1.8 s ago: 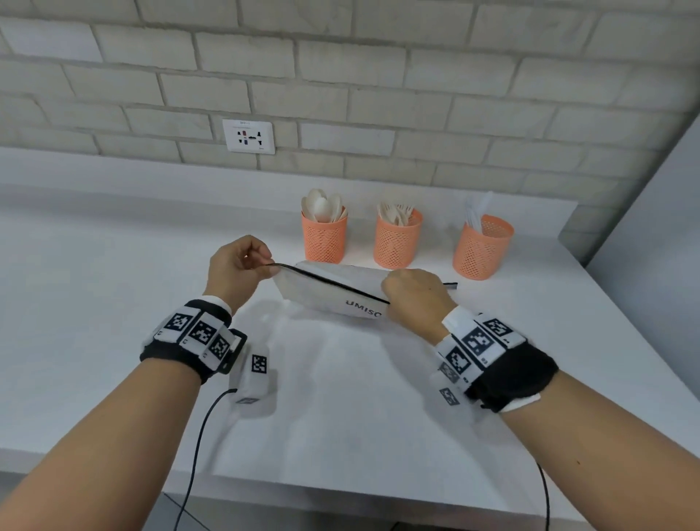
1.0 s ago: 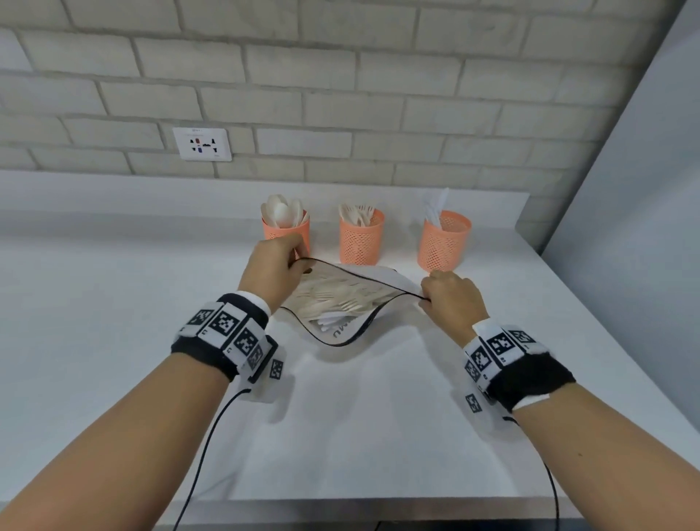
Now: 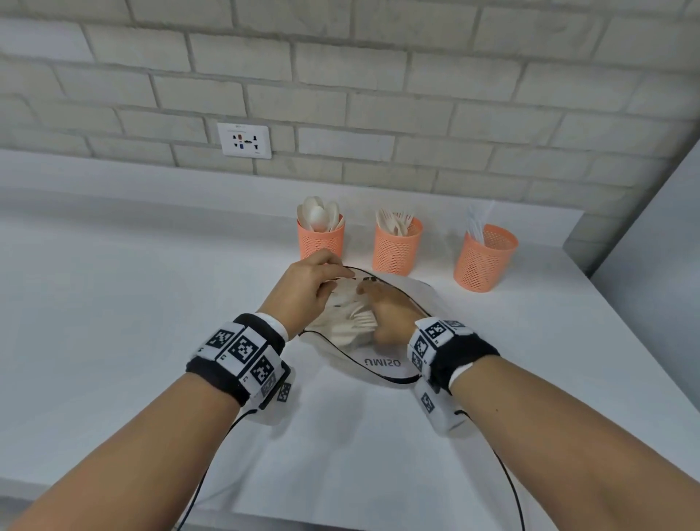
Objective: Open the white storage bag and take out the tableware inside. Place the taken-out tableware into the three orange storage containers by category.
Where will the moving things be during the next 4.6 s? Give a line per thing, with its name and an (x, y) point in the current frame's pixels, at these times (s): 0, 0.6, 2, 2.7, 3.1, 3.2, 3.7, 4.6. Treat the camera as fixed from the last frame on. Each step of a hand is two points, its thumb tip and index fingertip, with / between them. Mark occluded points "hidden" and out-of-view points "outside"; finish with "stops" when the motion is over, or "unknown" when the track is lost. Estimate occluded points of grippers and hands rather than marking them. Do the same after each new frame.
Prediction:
white storage bag with black zipper: (366, 334) (373, 330) (400, 338) stops
bunch of white plastic cutlery: (352, 317) (363, 296) (449, 249) (408, 232) (406, 236) (400, 235) (388, 233) (346, 223)
left hand: (331, 282)/(351, 275) (325, 266)/(333, 255) (366, 300)/(351, 313) (427, 220)/(439, 245) (430, 244)/(439, 249) (424, 235)/(435, 240) (405, 242)/(415, 234) (367, 212)/(366, 218)
right hand: (366, 335)/(355, 291) (373, 313)/(371, 282) (429, 244)/(432, 244) (392, 244)/(386, 226) (390, 265)/(393, 255) (390, 258)/(389, 234) (380, 217)/(395, 212) (424, 238)/(427, 231)

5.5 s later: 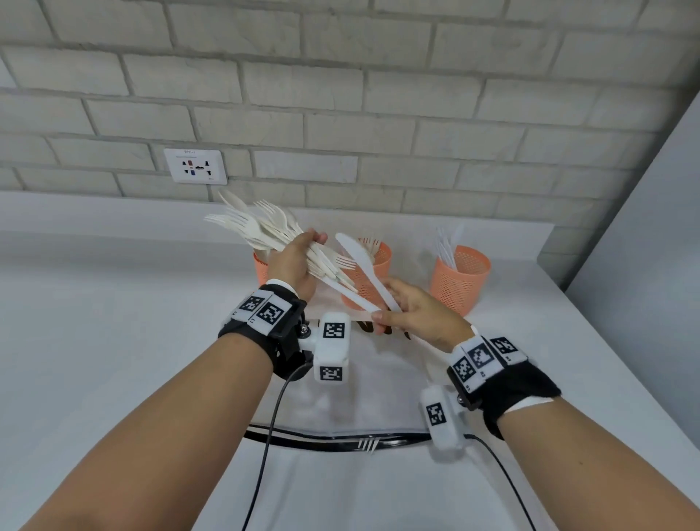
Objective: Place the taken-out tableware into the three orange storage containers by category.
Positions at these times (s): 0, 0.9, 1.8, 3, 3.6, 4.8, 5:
bunch of white plastic cutlery: (293, 246) (340, 251) (363, 262) (343, 273) (362, 273) (347, 266) (332, 264)
pair of white plastic knives: (370, 279) (496, 200) (450, 249) stops
white plastic knife: hidden hidden hidden (369, 220) (484, 189) hidden hidden
small bunch of white plastic forks: hidden hidden hidden hidden hidden (378, 259) (401, 252)
left hand: (317, 234)/(317, 234) (365, 248)/(365, 243) (390, 277)/(395, 255) (370, 290)/(370, 290) (391, 282)/(391, 276) (378, 267)/(385, 264) (362, 253)/(362, 257)
right hand: (370, 315)/(361, 291) (485, 214)/(476, 208) (362, 255)/(377, 255) (369, 218)/(365, 227) (482, 190)/(477, 202) (378, 248)/(372, 254) (411, 225)/(400, 232)

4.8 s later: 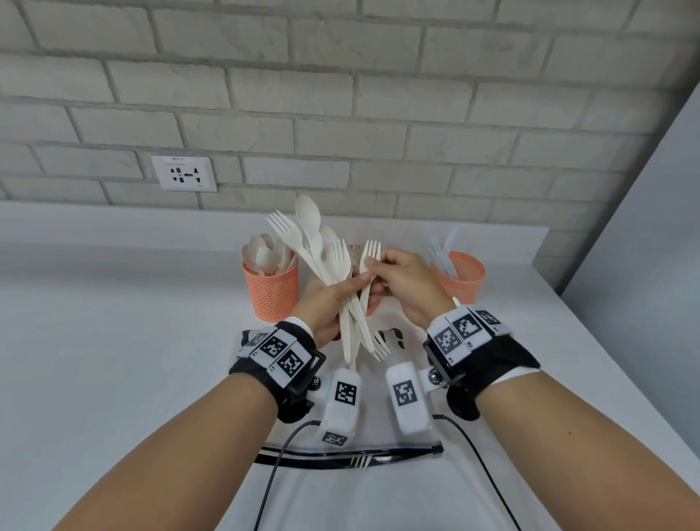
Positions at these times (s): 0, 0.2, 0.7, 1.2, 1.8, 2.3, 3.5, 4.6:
bunch of white plastic cutlery: (337, 276) (322, 275) (298, 272) (304, 278) (324, 282) (327, 284) (289, 258) (274, 262)
small bunch of white plastic forks: (369, 268) (392, 260) (377, 303) (390, 269) (350, 267) (381, 260) (394, 206) (347, 256)
left hand: (369, 276)/(376, 273) (353, 262)/(352, 267) (321, 253)/(317, 257) (333, 268)/(328, 279) (349, 302)/(361, 290) (350, 281)/(354, 289) (312, 260)/(311, 272) (289, 242)/(290, 247)
right hand: (369, 257)/(362, 263) (402, 233)/(391, 240) (357, 313)/(353, 303) (386, 240)/(377, 243) (322, 281)/(330, 276) (363, 239)/(362, 245) (392, 183)/(393, 182) (298, 308)/(304, 275)

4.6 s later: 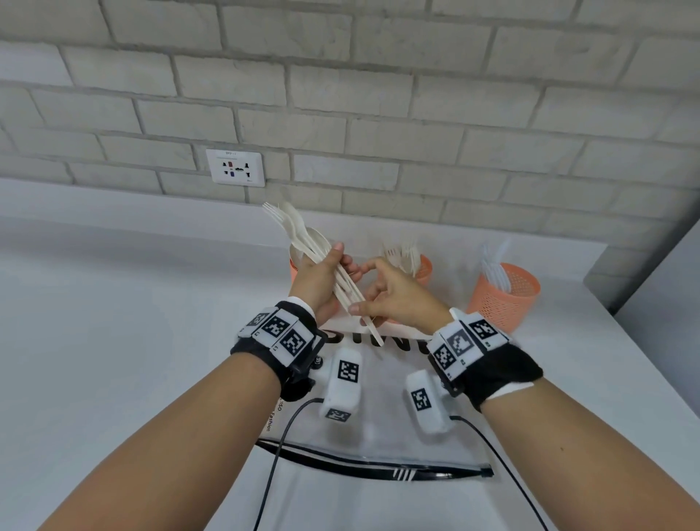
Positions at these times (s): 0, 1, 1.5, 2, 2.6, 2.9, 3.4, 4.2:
bunch of white plastic cutlery: (326, 263) (350, 251) (358, 273) (351, 261) (343, 255) (344, 255) (366, 246) (353, 224)
small bunch of white plastic forks: hidden (362, 217) (393, 243) (365, 250) (461, 206) (421, 237) hidden hidden
left hand: (341, 244)/(343, 248) (361, 274)/(338, 252) (372, 262)/(386, 267) (363, 277)/(373, 261) (357, 260)/(367, 263) (357, 256)/(367, 259) (378, 268)/(381, 255) (324, 251)/(305, 237)
right hand: (348, 311)/(354, 278) (345, 249)/(348, 238) (375, 241)/(374, 253) (341, 266)/(348, 271) (462, 196)/(464, 183) (412, 232)/(421, 220) (340, 227)/(361, 187) (361, 184)/(377, 180)

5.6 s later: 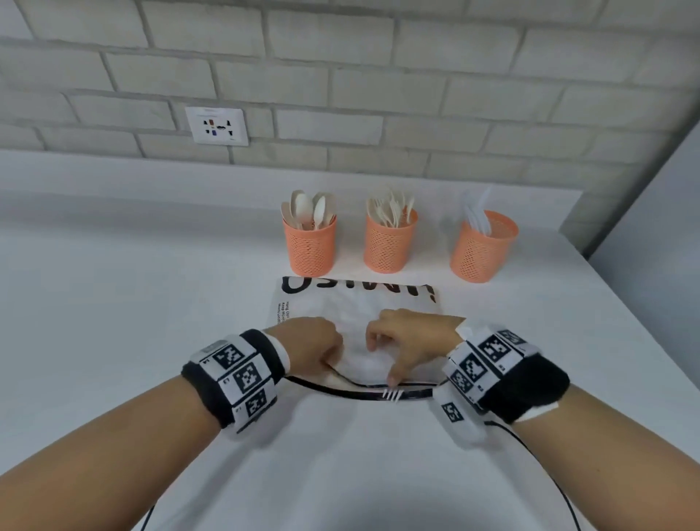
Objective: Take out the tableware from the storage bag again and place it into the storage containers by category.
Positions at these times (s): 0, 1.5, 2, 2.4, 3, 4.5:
white storage bag with black zipper: (359, 334) (370, 321) (378, 320) (366, 327) (368, 329) (400, 347)
bunch of white plastic cutlery: hidden hidden (343, 314) (342, 308) (393, 268) (408, 224)
left hand: (325, 359)/(330, 354) (315, 290)/(348, 262) (301, 281)/(337, 277) (286, 302)/(327, 268) (308, 293)/(328, 256) (431, 252)/(434, 246)
right hand: (386, 385)/(372, 351) (344, 340)/(334, 301) (357, 316)/(349, 301) (362, 321)/(350, 312) (374, 277)/(372, 264) (387, 216)/(387, 229)

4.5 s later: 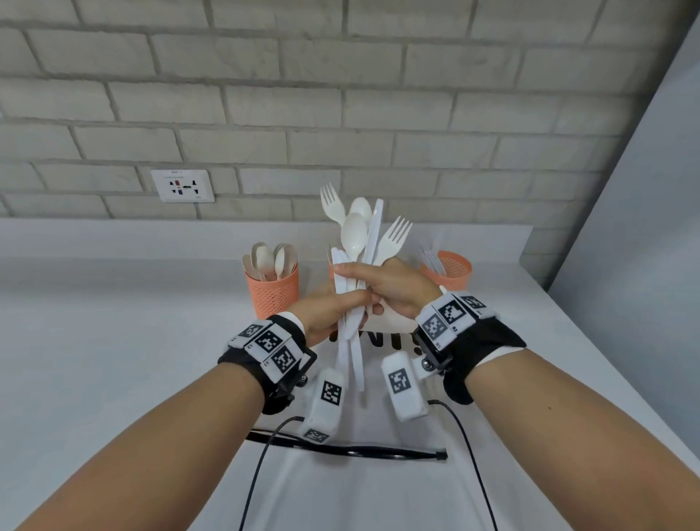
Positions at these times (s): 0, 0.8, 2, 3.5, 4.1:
bunch of white plastic cutlery: (357, 274) (343, 285) (290, 277) (317, 272) (357, 272)
few white plastic knives: hidden hidden (340, 288) (407, 263) (447, 254)
left hand: (381, 299)/(384, 293) (368, 289)/(372, 289) (306, 252)/(305, 264) (334, 258)/(334, 260) (374, 268)/(379, 261)
right hand: (335, 268)/(337, 279) (365, 234)/(350, 241) (367, 290)/(382, 284) (405, 278)/(392, 276) (438, 237)/(443, 236)

